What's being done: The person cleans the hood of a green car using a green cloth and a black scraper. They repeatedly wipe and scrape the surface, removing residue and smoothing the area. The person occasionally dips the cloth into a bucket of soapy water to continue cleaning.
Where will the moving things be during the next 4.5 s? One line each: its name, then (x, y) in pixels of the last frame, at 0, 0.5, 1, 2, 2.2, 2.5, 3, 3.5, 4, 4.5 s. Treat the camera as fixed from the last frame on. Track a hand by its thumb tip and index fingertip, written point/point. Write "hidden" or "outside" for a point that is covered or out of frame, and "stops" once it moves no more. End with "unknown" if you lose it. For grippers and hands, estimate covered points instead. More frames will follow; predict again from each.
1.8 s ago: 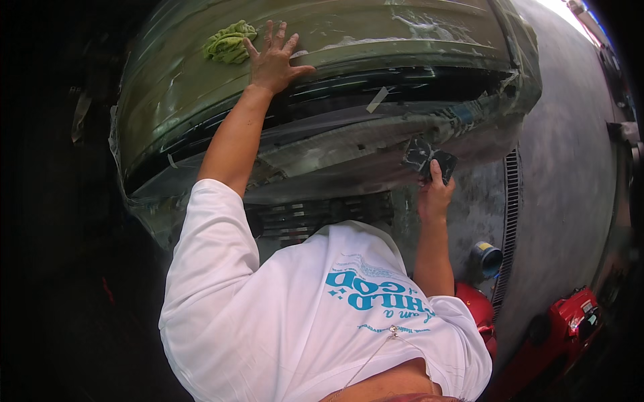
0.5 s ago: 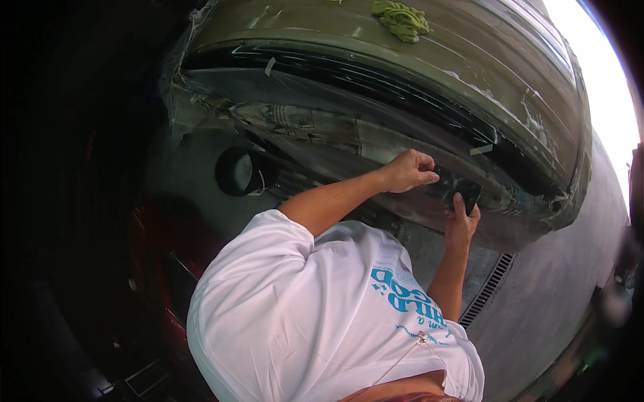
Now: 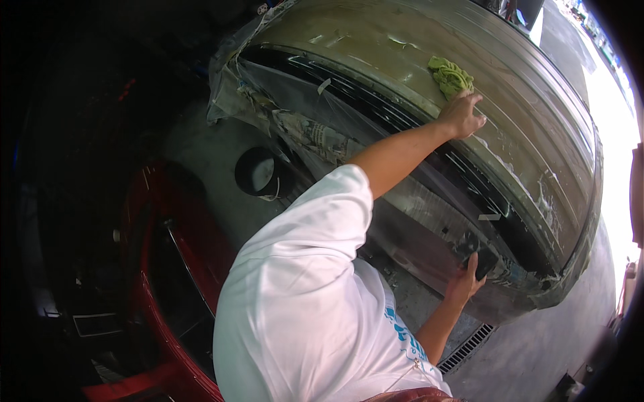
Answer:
green cloth: (450, 77) (450, 75) (336, 38) (263, 168) (273, 170) (280, 185) (257, 178) (248, 100) (402, 26) (399, 31)
black scraper pad: (477, 256) (487, 296) (483, 206) hidden hidden hidden (481, 87) (418, 70) (455, 82) (462, 88)
left hand: (484, 122)/(478, 100) (460, 85)/(450, 77) (318, 27)/(324, 24) (263, 177)/(265, 177) (278, 178)/(272, 173) (293, 191)/(287, 183) (251, 177)/(256, 175) (233, 102)/(247, 94) (405, 17)/(421, 24) (401, 42)/(400, 32)
right hand: (476, 256)/(479, 253) (486, 292)/(488, 290) (483, 208)/(487, 204) (439, 113)/(450, 121) (421, 142)/(433, 149) (415, 151)/(427, 157) (463, 92)/(482, 95) (420, 73)/(433, 63) (448, 77)/(469, 72) (444, 85)/(462, 75)

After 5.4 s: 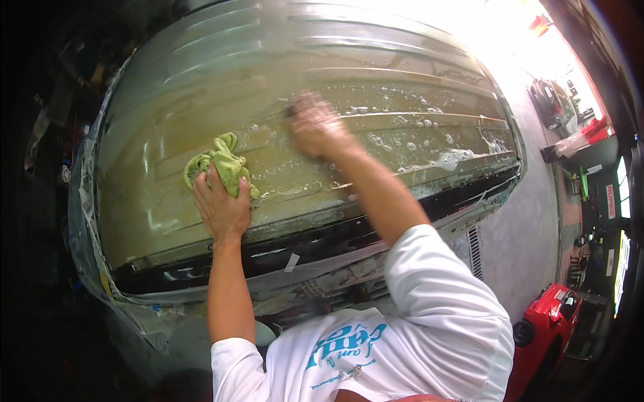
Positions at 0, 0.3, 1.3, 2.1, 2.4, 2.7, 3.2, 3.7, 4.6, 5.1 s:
black scraper pad: (300, 109) (370, 100) (330, 127) (419, 133) (333, 140) (325, 146) (288, 172) (309, 186) (308, 195) (313, 200)
left hand: (242, 182)/(212, 164) (243, 180)/(215, 160) (237, 177)/(210, 160) (237, 178)/(212, 160) (234, 178)/(210, 160) (238, 175)/(213, 158) (237, 175)/(212, 157) (235, 172)/(211, 154) stops
right hand: (310, 125)/(312, 98) (357, 112)/(363, 96) (327, 145)/(331, 122) (400, 133)/(405, 120) (338, 152)/(339, 128) (325, 168)/(329, 142) (299, 190)/(298, 161) (318, 205)/(314, 176) (321, 224)/(304, 196) (335, 228)/(312, 202)

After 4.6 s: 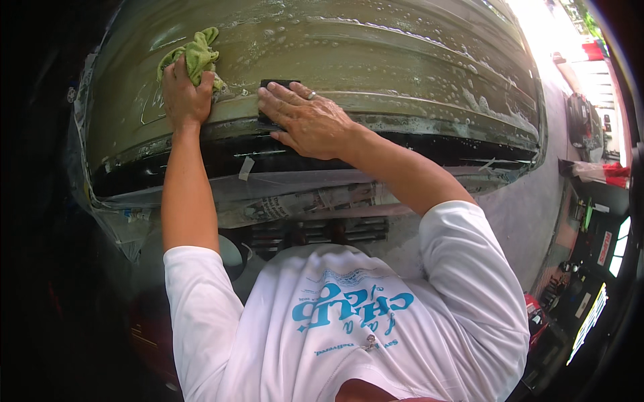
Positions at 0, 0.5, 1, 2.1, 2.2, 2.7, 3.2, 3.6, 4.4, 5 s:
green cloth: (195, 57) (194, 58) (191, 60) (196, 69) (190, 71) (187, 63) (188, 61) (192, 60) stops
black scraper pad: (279, 99) (282, 105) (309, 95) (315, 103) (349, 98) (340, 98) (301, 101) (387, 98) (408, 86) (397, 91)
right hand: (288, 134)/(274, 101) (302, 141)/(282, 108) (333, 129)/(311, 98) (345, 143)/(320, 112) (358, 140)/(338, 107) (345, 136)/(328, 104) (301, 138)/(285, 106) (383, 124)/(376, 93) (409, 79)/(451, 72) (312, 115)/(315, 62)

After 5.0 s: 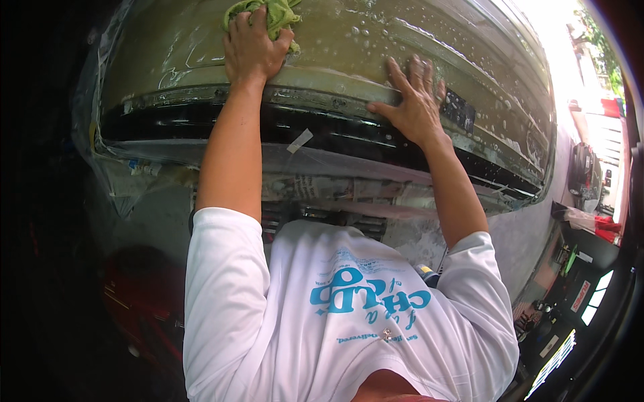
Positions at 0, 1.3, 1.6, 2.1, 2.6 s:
black scraper pad: (457, 111) (474, 107) (474, 115) (449, 113) (449, 114)
right hand: (374, 107)/(391, 59) (473, 103)/(479, 98) (474, 112)/(478, 103) (442, 110)/(449, 99) (430, 112)/(439, 100)

